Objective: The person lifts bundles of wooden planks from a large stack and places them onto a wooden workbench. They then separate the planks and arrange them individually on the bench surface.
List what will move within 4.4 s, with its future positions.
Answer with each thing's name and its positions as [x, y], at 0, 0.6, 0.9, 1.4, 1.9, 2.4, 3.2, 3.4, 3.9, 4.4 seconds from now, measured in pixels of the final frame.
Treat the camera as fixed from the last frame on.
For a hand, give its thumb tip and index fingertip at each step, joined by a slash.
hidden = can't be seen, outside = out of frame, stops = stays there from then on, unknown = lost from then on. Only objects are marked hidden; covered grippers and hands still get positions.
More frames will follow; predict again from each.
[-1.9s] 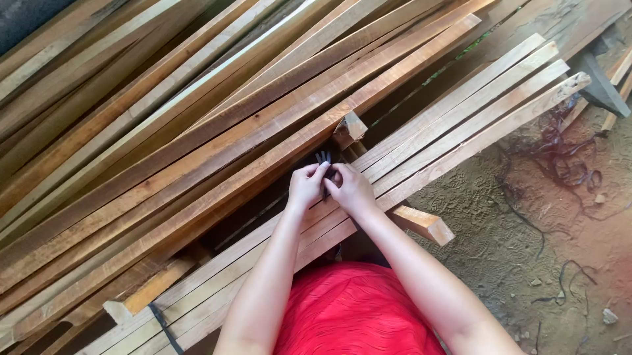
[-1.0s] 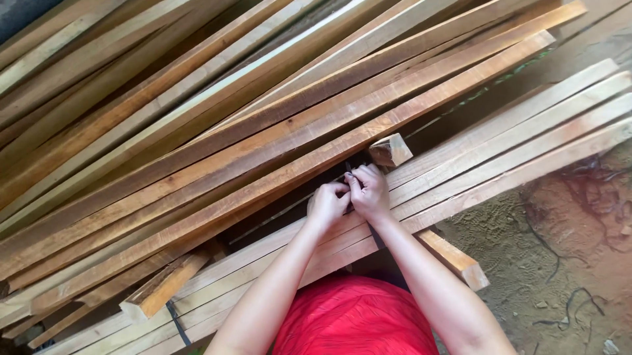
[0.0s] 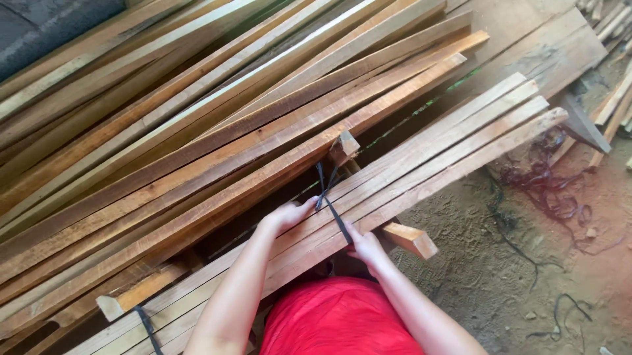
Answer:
bundle of wooden slats tied with black straps: [286, 248] [286, 248] [286, 248] [286, 248] [278, 250] [275, 252] [255, 258] [255, 258] [255, 258] [263, 248]
left hand: [315, 199]/[298, 213] [291, 201]/[268, 190] [312, 262]/[275, 226] [297, 267]/[275, 232] [255, 291]/[264, 286] [250, 288]/[264, 284] [272, 247]/[238, 235] [278, 251]/[249, 235] [251, 234]/[237, 228] [231, 224]/[231, 246]
right hand: [346, 225]/[342, 237] [339, 219]/[347, 230] [304, 235]/[315, 197] [298, 248]/[307, 203] [235, 254]/[261, 231] [235, 257]/[267, 230] [279, 243]/[276, 211] [276, 249]/[274, 216] [268, 237]/[268, 216] [251, 236]/[281, 208]

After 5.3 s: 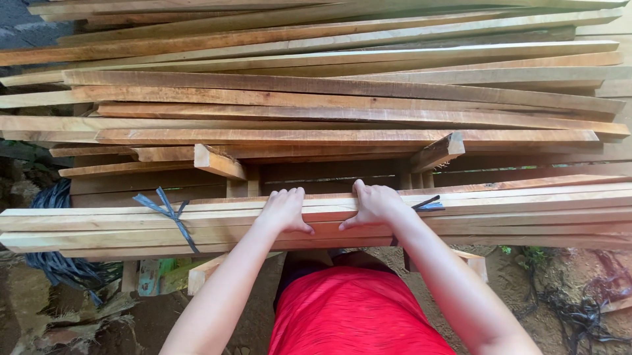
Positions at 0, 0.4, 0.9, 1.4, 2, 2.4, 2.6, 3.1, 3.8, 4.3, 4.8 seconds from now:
bundle of wooden slats tied with black straps: [332, 219] [329, 235] [333, 241] [354, 232] [351, 232] [353, 229] [350, 232] [349, 234] [345, 235] [325, 237] [307, 239]
left hand: [311, 235]/[297, 198] [304, 255]/[302, 225] [307, 253]/[305, 226] [374, 203]/[367, 206] [441, 215]/[432, 224] [443, 216]/[429, 225] [439, 214]/[425, 218] [438, 212]/[422, 222] [338, 262]/[327, 212] [315, 251]/[318, 223] [231, 260]/[225, 251]
right hand: [339, 227]/[358, 191] [349, 257]/[359, 223] [350, 258]/[362, 229] [359, 249]/[374, 223] [426, 236]/[412, 238] [432, 226]/[414, 224] [436, 223]/[416, 219] [447, 222]/[414, 217] [350, 257]/[359, 222] [339, 255]/[346, 227] [257, 242]/[262, 218]

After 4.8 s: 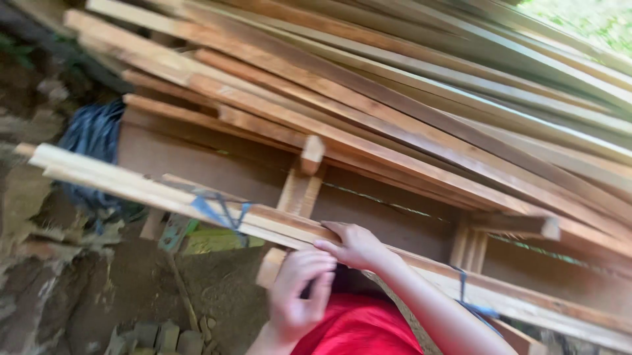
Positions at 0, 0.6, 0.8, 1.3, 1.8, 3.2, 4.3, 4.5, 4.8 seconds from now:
bundle of wooden slats tied with black straps: [383, 266] [334, 230] [327, 225] [338, 226] [362, 252] [368, 247] [372, 263] [378, 259] [379, 262]
left hand: [327, 271]/[325, 259] [193, 213]/[222, 190] [191, 211]/[219, 187] [210, 217]/[231, 208] [328, 263]/[325, 257] [332, 255]/[341, 261] [463, 269]/[439, 254] [459, 269]/[445, 244] [459, 274]/[438, 248]
right hand: [321, 247]/[326, 221] [226, 179]/[237, 196] [228, 182]/[235, 200] [246, 180]/[251, 177] [355, 227]/[371, 235] [358, 232]/[378, 223] [440, 293]/[408, 288] [446, 285]/[413, 282] [459, 282]/[434, 277]

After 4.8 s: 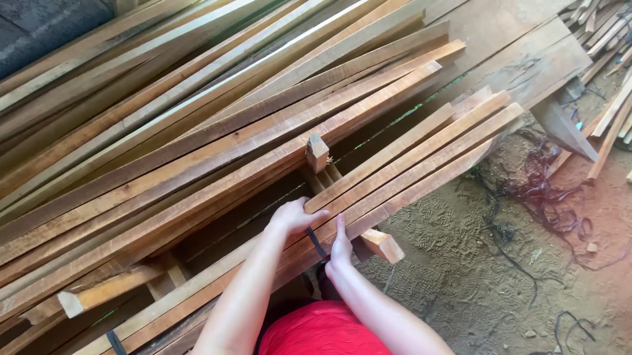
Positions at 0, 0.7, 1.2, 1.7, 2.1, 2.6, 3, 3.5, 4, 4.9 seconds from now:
bundle of wooden slats tied with black straps: [265, 274] [263, 271] [264, 270] [247, 277] [212, 297] [173, 313] [164, 316] [170, 317] [187, 306] [206, 293]
left hand: [329, 215]/[310, 204] [295, 247]/[269, 227] [275, 269]/[253, 251] [269, 270]/[246, 254] [231, 303]/[224, 295] outside outside outside outside/[140, 347] outside
right hand: [341, 216]/[337, 222] [321, 264]/[332, 274] [251, 242]/[277, 231] [242, 250]/[269, 241] [216, 270]/[224, 250] outside/[115, 317] outside/[126, 305] outside/[127, 305] [92, 353]/[133, 300] [173, 288]/[170, 272]

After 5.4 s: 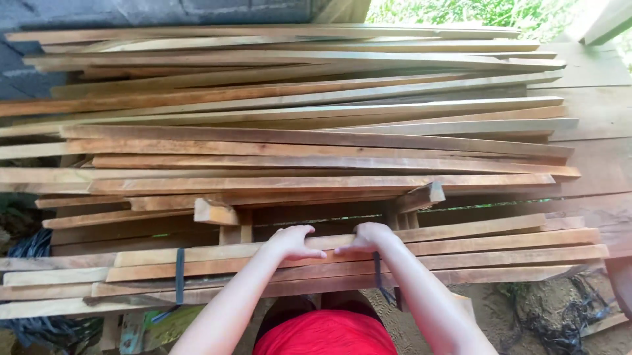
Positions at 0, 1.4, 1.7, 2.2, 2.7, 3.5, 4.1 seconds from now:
bundle of wooden slats tied with black straps: [316, 264] [333, 284] [333, 279] [337, 277] [330, 278] [335, 280] [332, 293]
left hand: [323, 254]/[312, 226] [321, 303]/[316, 271] [322, 301]/[316, 273] [396, 240]/[383, 243] [417, 249]/[402, 264] [406, 250]/[391, 247] [319, 297]/[324, 268]
right hand: [337, 253]/[360, 240] [352, 304]/[359, 265] [349, 302]/[359, 266] [380, 296]/[383, 285] [418, 264]/[394, 262] [386, 297]/[379, 296] [343, 313]/[353, 278]

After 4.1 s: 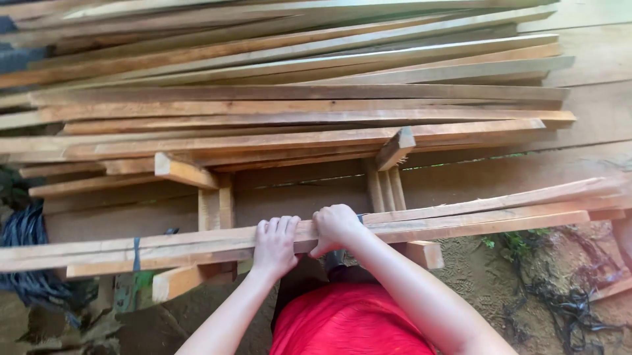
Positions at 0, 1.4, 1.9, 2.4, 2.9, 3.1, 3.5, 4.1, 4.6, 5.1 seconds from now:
bundle of wooden slats tied with black straps: [298, 238] [210, 230] [189, 229] [246, 217] [273, 222] [280, 219] [278, 211] [285, 217] [287, 226] [287, 226]
left hand: [292, 246]/[295, 217] [90, 270]/[116, 253] [104, 270]/[133, 240] [183, 266]/[195, 259] [267, 236]/[273, 237] [266, 220]/[281, 221] [266, 212]/[273, 220] [278, 229]/[290, 238] [274, 221]/[261, 197] [306, 205]/[296, 185]
right hand: [315, 261]/[327, 229] [134, 225]/[157, 216] [110, 233]/[129, 235] [185, 196]/[200, 198] [278, 202]/[298, 214] [279, 202]/[294, 223] [274, 190]/[301, 200] [264, 199]/[285, 189] [276, 219]/[289, 189] [340, 229]/[337, 225]

